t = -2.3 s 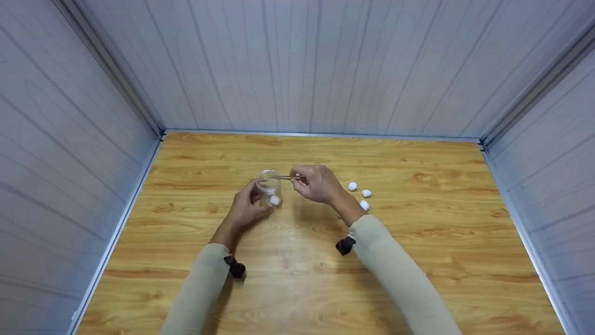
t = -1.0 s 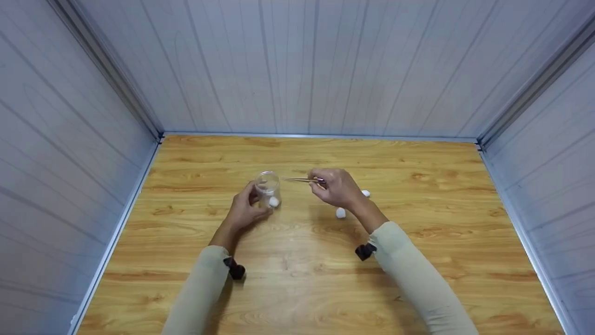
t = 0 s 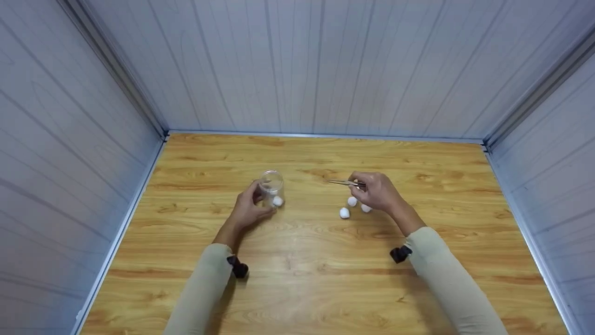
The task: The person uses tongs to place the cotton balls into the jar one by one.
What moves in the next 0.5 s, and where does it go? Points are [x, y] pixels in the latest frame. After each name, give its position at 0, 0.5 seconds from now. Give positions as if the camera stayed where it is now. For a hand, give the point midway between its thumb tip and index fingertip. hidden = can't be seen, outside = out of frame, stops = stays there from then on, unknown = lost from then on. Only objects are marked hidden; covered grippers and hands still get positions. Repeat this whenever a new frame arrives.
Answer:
metal tweezers: [347, 183] [367, 180]
right hand: [347, 184] [365, 181]

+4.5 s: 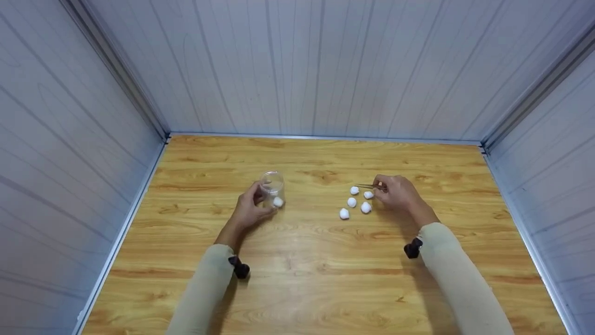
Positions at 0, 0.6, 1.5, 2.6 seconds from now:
metal tweezers: [371, 186] [369, 191] [370, 185] [360, 175]
white cotton ball: [354, 190] [354, 191] [356, 186] [345, 174]
right hand: [371, 188] [369, 192] [371, 187] [362, 177]

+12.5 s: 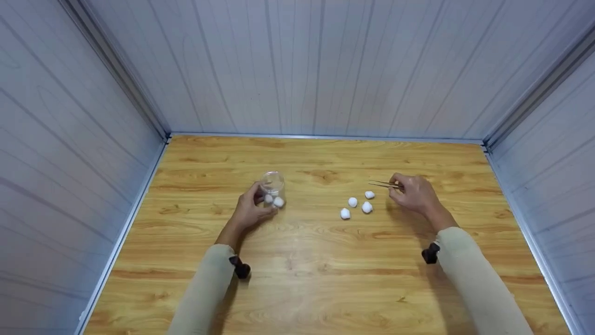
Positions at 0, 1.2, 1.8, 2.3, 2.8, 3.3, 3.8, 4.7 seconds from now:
white cotton ball: [369, 195] [369, 195] [369, 194] [369, 195] [369, 194] [371, 187] [374, 178] [364, 179]

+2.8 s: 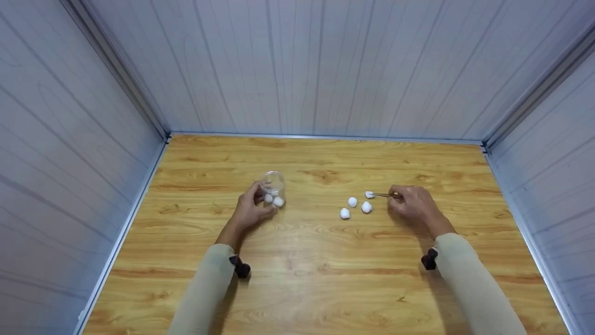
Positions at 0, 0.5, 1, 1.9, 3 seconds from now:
metal tweezers: [386, 195] [389, 188] [392, 181] [381, 182] [365, 180]
white cotton ball: [369, 195] [371, 187] [374, 178] [363, 179] [347, 177]
right hand: [387, 196] [390, 189] [393, 182] [382, 184] [366, 182]

